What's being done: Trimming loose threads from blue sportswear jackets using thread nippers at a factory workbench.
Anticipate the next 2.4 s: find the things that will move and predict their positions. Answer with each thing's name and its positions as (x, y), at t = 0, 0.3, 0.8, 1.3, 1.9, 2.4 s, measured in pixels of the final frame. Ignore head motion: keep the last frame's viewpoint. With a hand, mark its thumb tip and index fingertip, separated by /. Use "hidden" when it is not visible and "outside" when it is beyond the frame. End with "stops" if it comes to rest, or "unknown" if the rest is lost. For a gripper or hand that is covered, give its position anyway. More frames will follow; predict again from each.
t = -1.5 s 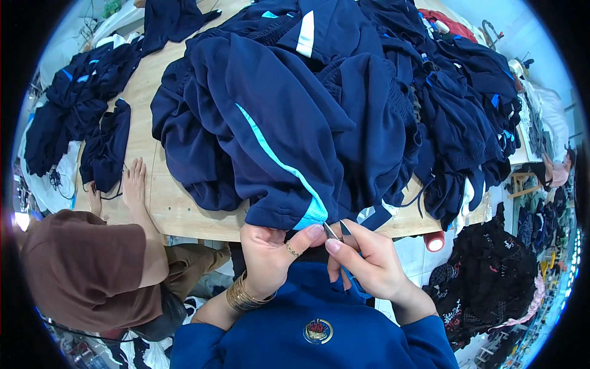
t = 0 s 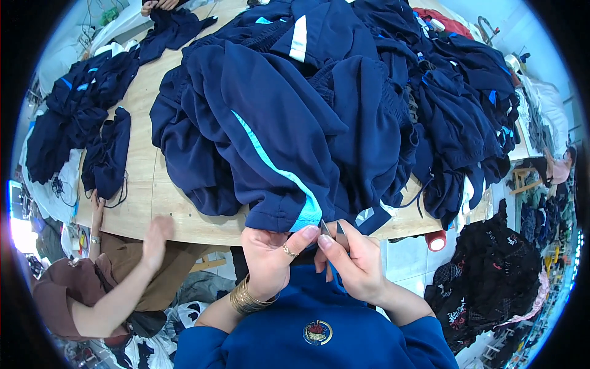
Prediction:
navy sportswear garment with light blue stripe: (271, 152) (271, 152) (273, 152) (261, 129) stops
black thread nippers: (337, 239) (339, 231) (345, 229) (349, 233) (348, 224) (353, 219)
left hand: (310, 231)/(299, 205) (312, 232)/(304, 214) (317, 230)/(309, 212) (310, 221)/(305, 204) (308, 220)/(307, 202) (314, 218)/(312, 203)
right hand: (324, 242)/(318, 240) (326, 233)/(320, 243) (340, 223)/(334, 254) (322, 223)/(319, 210) (322, 219)/(327, 216) (327, 216)/(334, 215)

